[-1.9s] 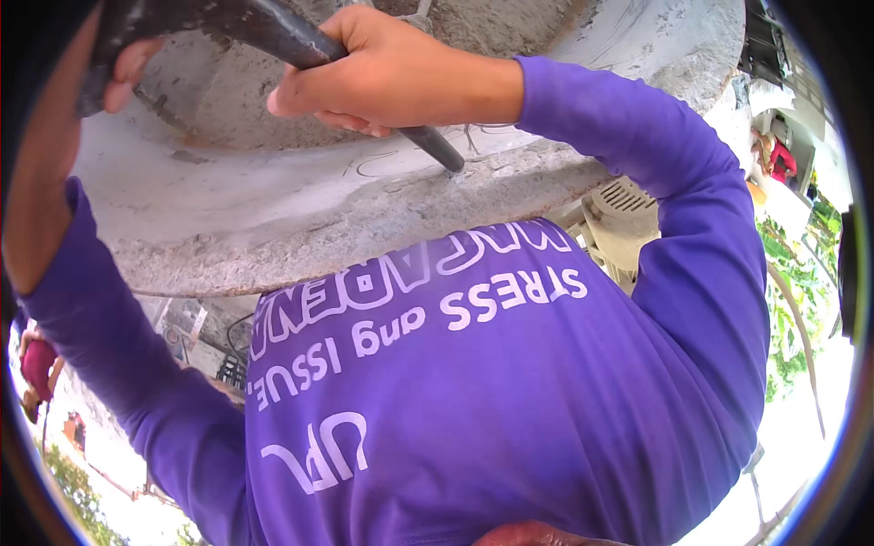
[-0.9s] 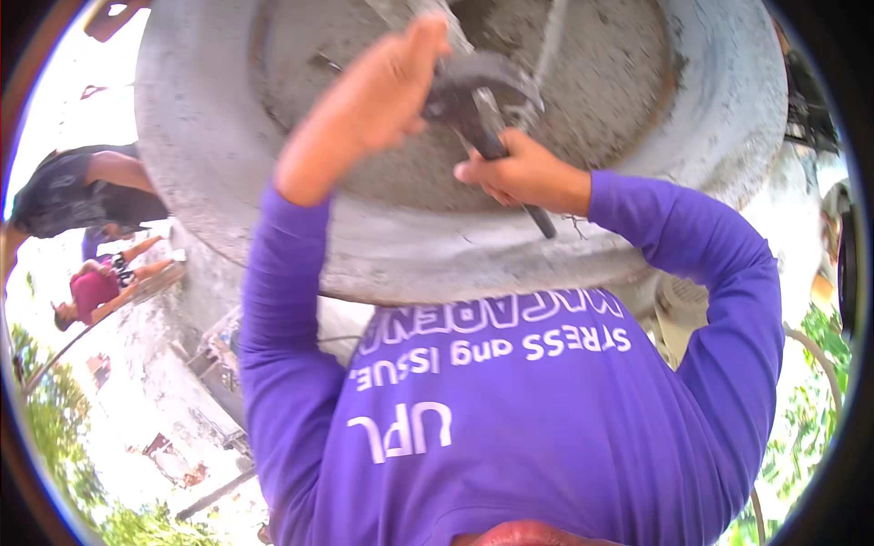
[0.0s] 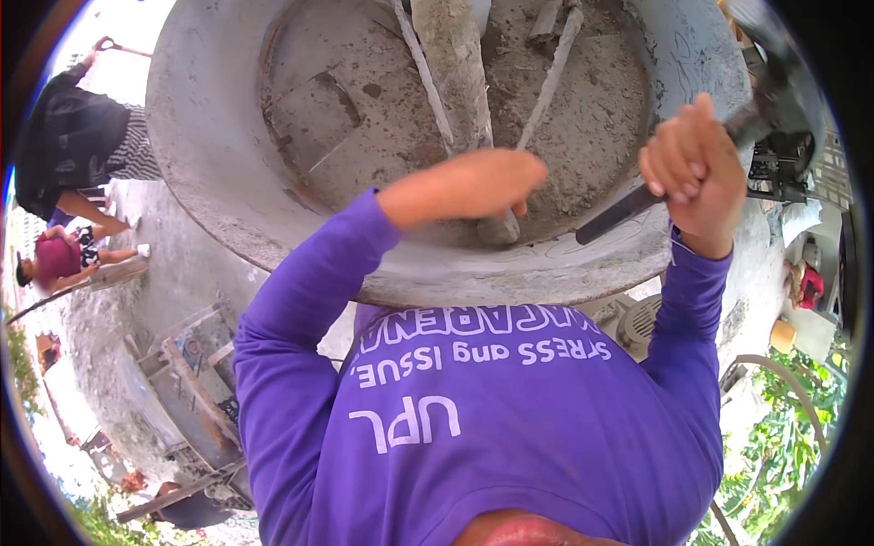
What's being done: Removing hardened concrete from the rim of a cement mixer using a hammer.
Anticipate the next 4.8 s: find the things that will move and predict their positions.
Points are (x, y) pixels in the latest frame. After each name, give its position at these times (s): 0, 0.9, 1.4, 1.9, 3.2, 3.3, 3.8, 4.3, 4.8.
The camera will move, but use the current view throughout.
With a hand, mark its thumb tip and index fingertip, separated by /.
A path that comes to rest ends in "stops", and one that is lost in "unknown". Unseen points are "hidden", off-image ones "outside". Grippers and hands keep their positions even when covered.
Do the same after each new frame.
black claw hammer: (710, 147) (682, 112) (648, 113) (657, 143) (636, 161) (626, 177) (592, 183) (624, 208) (678, 221)
left hand: (537, 177)/(536, 186) (540, 258)/(542, 256) (520, 268)/(517, 262) (500, 266)/(499, 264) (563, 211)/(583, 214) (541, 158)/(594, 211) (557, 174)/(590, 260) (564, 175)/(597, 274) (546, 129)/(608, 220)
right hand: (705, 95)/(706, 170) (662, 102)/(674, 141) (615, 118)/(637, 154) (619, 136)/(637, 175) (613, 121)/(630, 179) (628, 129)/(621, 187) (602, 94)/(623, 161) (675, 91)/(705, 184) (710, 129)/(718, 206)

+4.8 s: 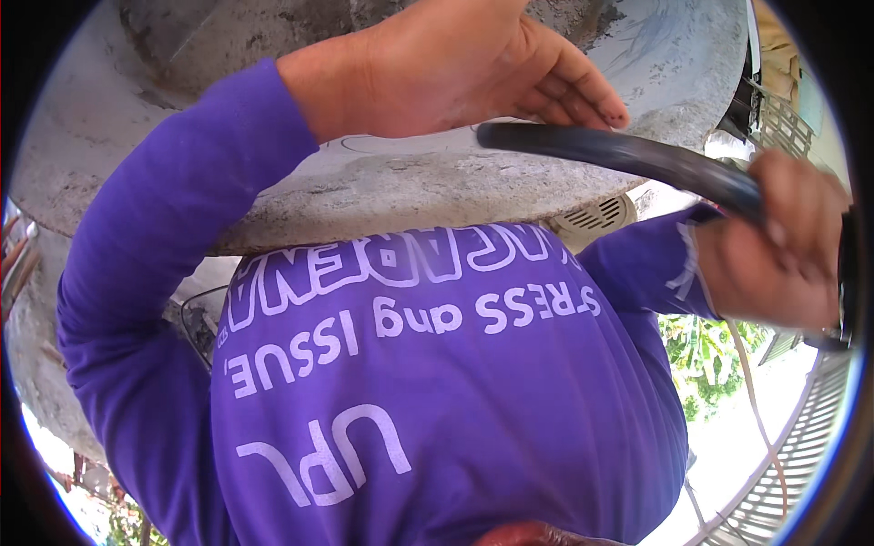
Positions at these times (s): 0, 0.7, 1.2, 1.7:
black claw hammer: (731, 188) (647, 107) (653, 123) (627, 127)
left hand: outside/(610, 126) (518, 22)/(559, 126) (528, 71)/(527, 106) (545, 47)/(537, 97)
right hand: (814, 139)/(783, 207) (715, 44)/(707, 105) (731, 66)/(710, 126) (638, 77)/(621, 129)

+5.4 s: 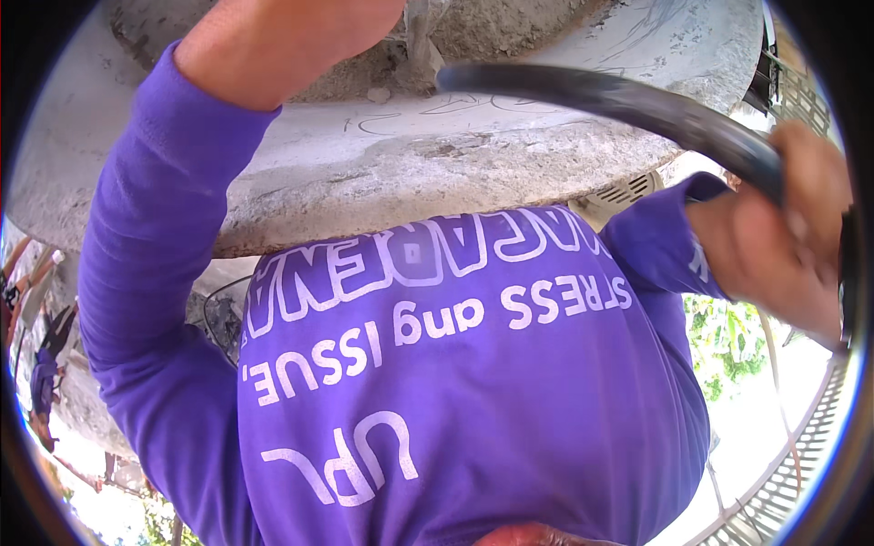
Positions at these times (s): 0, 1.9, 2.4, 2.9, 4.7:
black claw hammer: (731, 143) (605, 46) (615, 55) (609, 44) (630, 93)
right hand: (786, 135)/(755, 174) outside/(688, 34) outside/(624, 49) outside/(713, 48) (711, 59)/(702, 99)

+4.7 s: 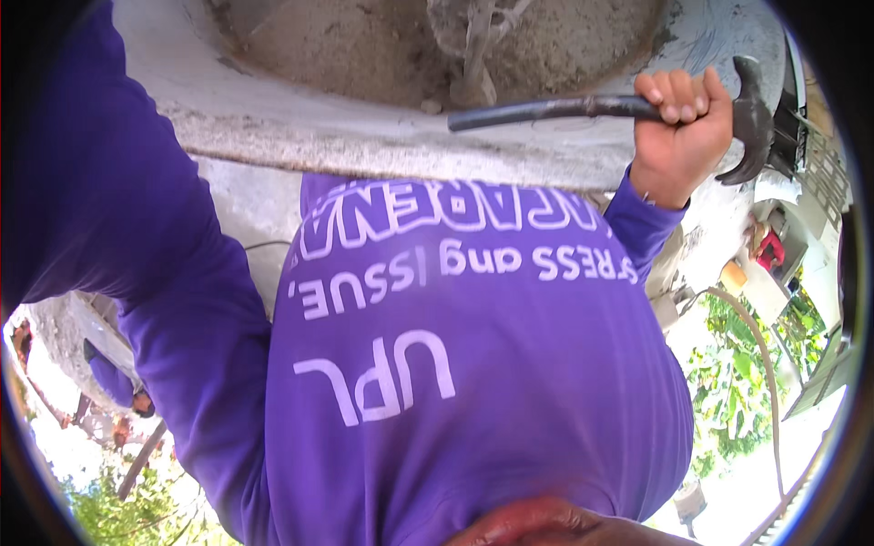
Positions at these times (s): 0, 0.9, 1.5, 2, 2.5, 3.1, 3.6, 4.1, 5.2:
black claw hammer: (642, 106) (640, 107) (638, 110) (667, 107) hidden hidden hidden (653, 108) (655, 112)

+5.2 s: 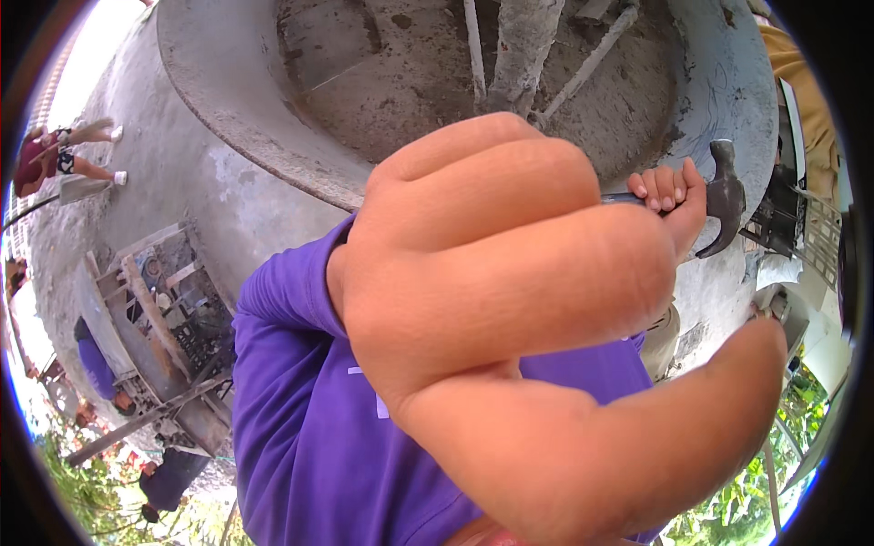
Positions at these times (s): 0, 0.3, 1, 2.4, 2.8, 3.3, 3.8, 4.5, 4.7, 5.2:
black claw hammer: (649, 202) (641, 202) (644, 197) (716, 177) (680, 186) (631, 198) (656, 187) (501, 27) outside (544, 31)
left hand: (562, 478)/(704, 326) (560, 458)/(719, 290) (597, 385)/(681, 309) (616, 272)/(680, 208) (614, 213)/(675, 157) (304, 121)/(297, 82) (207, 485)/(218, 493) (268, 71)/(283, 65) (240, 47)/(253, 40) (234, 58)/(235, 56)
right hand: (691, 162)/(683, 199) (691, 162)/(682, 199) (689, 156)/(681, 192) (689, 171)/(675, 195) (691, 157)/(682, 195) (687, 158)/(679, 195) (726, 151)/(719, 191) outside/(545, 3) outside outside/(643, 31)

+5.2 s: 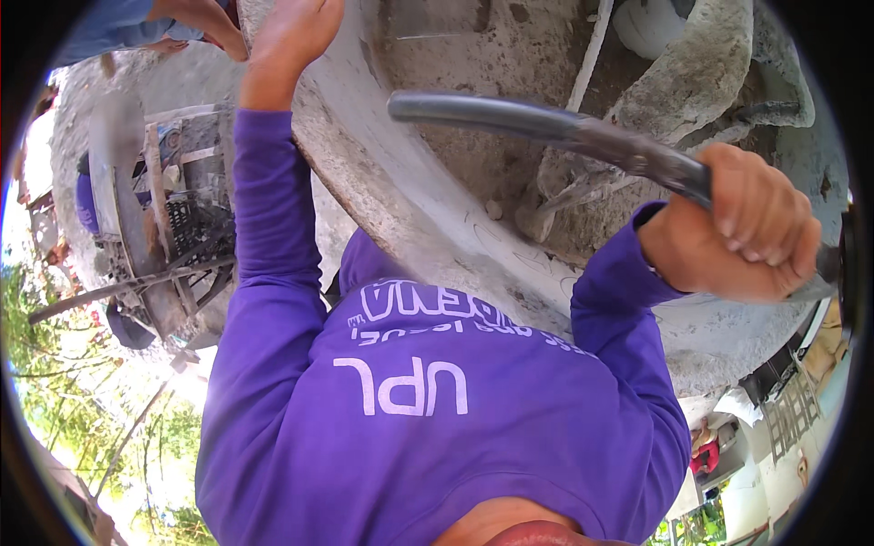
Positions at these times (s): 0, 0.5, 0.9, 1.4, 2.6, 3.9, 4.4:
black claw hammer: (676, 171) (638, 177) (684, 174) (636, 161) (514, 168) (562, 124) (586, 115)
left hand: outside outside (334, 10)/(335, 4) (338, 15)/(341, 5) outside (489, 84)/(477, 111) (492, 57)/(475, 96)
right hand: (797, 209)/(761, 248) (719, 191)/(690, 227) (786, 246)/(750, 262) (743, 203)/(711, 231) (473, 161)/(484, 177) (617, 126)/(603, 168) (673, 131)/(639, 160)

